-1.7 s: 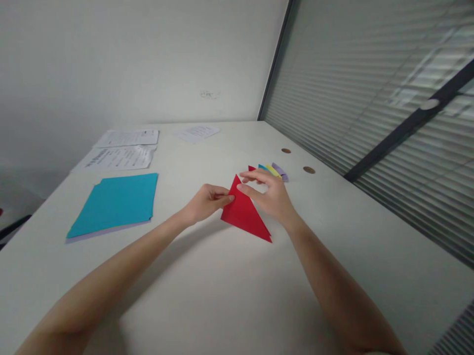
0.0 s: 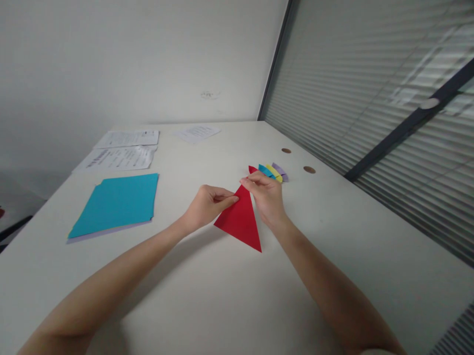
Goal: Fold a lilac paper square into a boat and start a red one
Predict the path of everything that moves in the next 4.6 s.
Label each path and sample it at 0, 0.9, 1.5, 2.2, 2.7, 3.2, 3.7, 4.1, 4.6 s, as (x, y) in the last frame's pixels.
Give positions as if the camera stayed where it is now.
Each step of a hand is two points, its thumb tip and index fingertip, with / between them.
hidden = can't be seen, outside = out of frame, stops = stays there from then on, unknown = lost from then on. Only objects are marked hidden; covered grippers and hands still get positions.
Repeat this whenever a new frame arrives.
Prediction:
red folded paper: (241, 219) (247, 205) (249, 214) (241, 225) (234, 218) stops
left hand: (240, 199)/(241, 203) (238, 203)/(235, 207) (239, 209)/(237, 213) (233, 227)/(236, 203) (229, 224)/(231, 208) (230, 226)/(234, 214) (231, 228)/(234, 212) (227, 222)/(233, 213) (231, 227)/(230, 217)
right hand: (241, 178)/(244, 185) (264, 165)/(259, 172) (271, 161)/(267, 168) (231, 206)/(232, 202) (259, 225)/(252, 225) (250, 229)/(247, 220) (253, 235)/(249, 223) (258, 226)/(256, 224) (255, 235)/(248, 227)

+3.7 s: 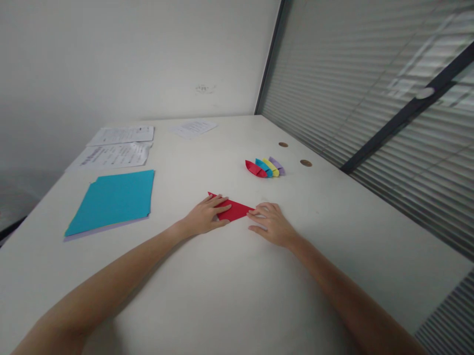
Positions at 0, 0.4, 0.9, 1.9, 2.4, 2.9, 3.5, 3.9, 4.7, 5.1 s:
red folded paper: (233, 209) (232, 206) (231, 210) (235, 218) (229, 200) (231, 203) (228, 199) (228, 207) (224, 202) (225, 202)
left hand: (228, 222)/(231, 206) (224, 216)/(230, 207) (228, 221)/(227, 211) (223, 218)/(231, 214) (229, 222)/(229, 203) (230, 225)/(231, 207) (227, 219)/(229, 205) (225, 215)/(230, 208) (231, 221)/(232, 217) (240, 235)/(234, 218)
right hand: (250, 228)/(246, 217) (255, 220)/(254, 218) (252, 228)/(245, 220) (252, 226)/(245, 213) (254, 227)/(245, 211) (254, 218)/(239, 215) (250, 211)/(234, 210) (246, 223)/(235, 216) (236, 192)/(238, 198) (237, 193)/(237, 195)

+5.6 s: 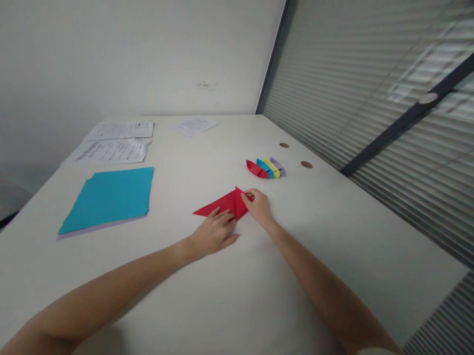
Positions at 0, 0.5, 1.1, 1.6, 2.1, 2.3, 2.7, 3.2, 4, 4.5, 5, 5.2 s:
left hand: (238, 236)/(236, 225) (238, 235)/(235, 228) (237, 235)/(235, 227) (234, 233)/(235, 230) (234, 233)/(235, 231) (234, 232)/(235, 230) (234, 232)/(236, 230) (234, 232)/(235, 230) (232, 232)/(236, 230) (228, 229)/(238, 221) (228, 228)/(237, 226) (224, 223)/(236, 224)

